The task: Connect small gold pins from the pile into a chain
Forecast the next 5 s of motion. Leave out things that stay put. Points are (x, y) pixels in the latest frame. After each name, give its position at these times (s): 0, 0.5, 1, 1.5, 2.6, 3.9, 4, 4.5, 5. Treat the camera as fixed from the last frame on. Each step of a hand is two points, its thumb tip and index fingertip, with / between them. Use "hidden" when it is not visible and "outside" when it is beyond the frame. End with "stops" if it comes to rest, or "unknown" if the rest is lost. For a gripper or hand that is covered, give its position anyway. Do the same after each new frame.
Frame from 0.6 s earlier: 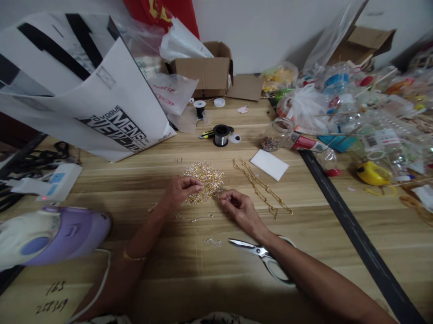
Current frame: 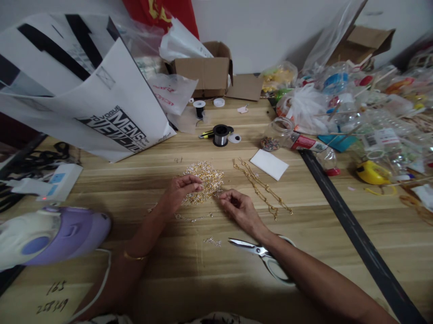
small gold pin: (202, 187) (204, 190) (215, 191) (218, 192) (216, 189) (216, 193) (216, 193) (219, 197) (212, 197)
left hand: (201, 185)/(201, 184) (202, 186)/(202, 184) (217, 199)/(218, 189) (219, 204)/(224, 194) (207, 197)/(216, 190) (214, 195)/(216, 193) (213, 194)/(215, 192) (218, 198)/(220, 196) (208, 199)/(212, 196)

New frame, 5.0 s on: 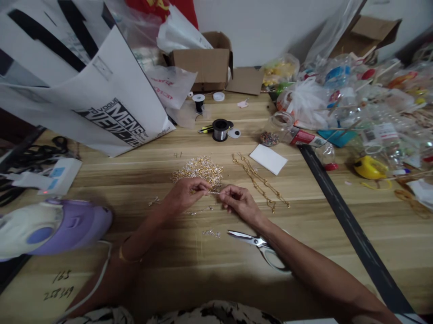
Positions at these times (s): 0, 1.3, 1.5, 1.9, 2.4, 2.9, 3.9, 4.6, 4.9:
small gold pin: (211, 191) (213, 201) (213, 201) (213, 200) (212, 197) (213, 198) stops
left hand: (207, 192)/(211, 190) (213, 205)/(213, 205) (212, 203)/(212, 205) (213, 202)/(213, 203) (212, 198)/(211, 201) (211, 199)/(212, 202) stops
right hand: (219, 196)/(221, 200) (215, 205)/(215, 209) stops

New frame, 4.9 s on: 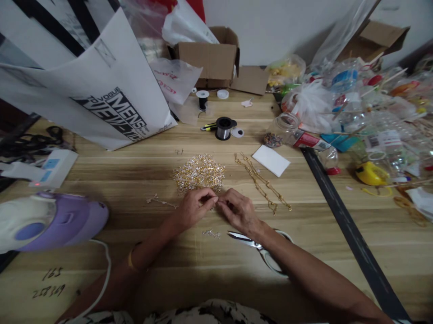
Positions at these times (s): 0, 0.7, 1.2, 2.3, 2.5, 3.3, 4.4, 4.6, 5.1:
thin partly assembled gold chain: (167, 203) (167, 203) (167, 203) (167, 203) (167, 203) (167, 203) (163, 202) (164, 202) (209, 200)
left hand: (216, 199)/(215, 204) (216, 197)/(215, 203) (218, 199)/(217, 204) (206, 208)/(209, 215) (205, 207)/(207, 214) (206, 205)/(205, 212) (210, 201)/(209, 206) stops
right hand: (220, 203)/(219, 206) (217, 205)/(217, 202) (218, 203)/(219, 205) (220, 199)/(220, 202) (221, 198)/(220, 201) (222, 198)/(220, 200) (226, 193)/(224, 193) (224, 194)/(222, 196) (218, 200)/(216, 204)

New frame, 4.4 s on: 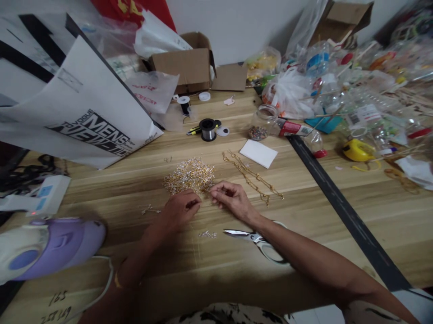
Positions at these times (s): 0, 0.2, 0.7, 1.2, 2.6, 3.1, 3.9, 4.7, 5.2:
thin partly assembled gold chain: (157, 212) (158, 211) (203, 203) (201, 202) (197, 203) (196, 204) (192, 205) (194, 206) (199, 207)
left hand: (200, 203)/(200, 209) (201, 204)/(200, 208) (201, 204)/(202, 208) (199, 200)/(197, 206) (200, 202)/(198, 208) (199, 201)/(194, 209) (196, 200)/(190, 207) (197, 201)/(191, 209) (200, 204)/(201, 207)
right hand: (211, 193)/(211, 194) (210, 195)/(209, 197) (207, 201)/(205, 206) (208, 201)/(207, 206) (207, 201)/(206, 205) (210, 199)/(209, 204) (214, 198)/(212, 200) (212, 200)/(208, 198) (209, 207)/(205, 204)

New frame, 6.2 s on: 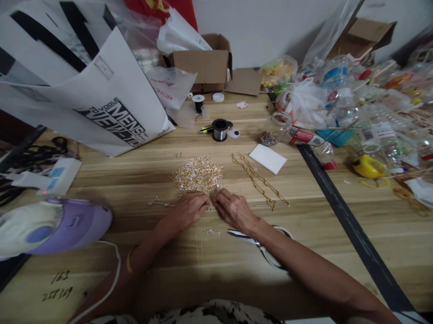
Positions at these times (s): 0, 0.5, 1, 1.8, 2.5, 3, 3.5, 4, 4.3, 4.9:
right hand: (216, 203)/(215, 204) (215, 207)/(205, 202) (214, 206)/(209, 209) (215, 205)/(212, 209) (216, 202)/(214, 207) (219, 200)/(216, 204) (223, 198)/(219, 188) (215, 209)/(205, 206) (215, 208)/(210, 211) (216, 204)/(210, 195)

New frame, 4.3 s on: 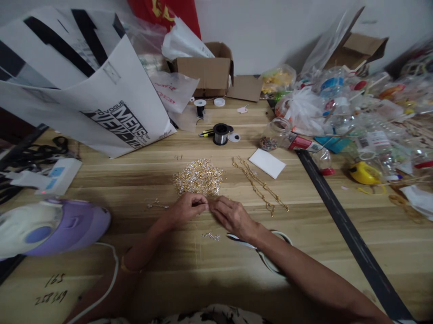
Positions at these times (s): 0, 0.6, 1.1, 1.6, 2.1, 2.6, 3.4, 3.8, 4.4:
right hand: (215, 211)/(210, 214) (216, 207)/(211, 198) (216, 207)/(212, 209) stops

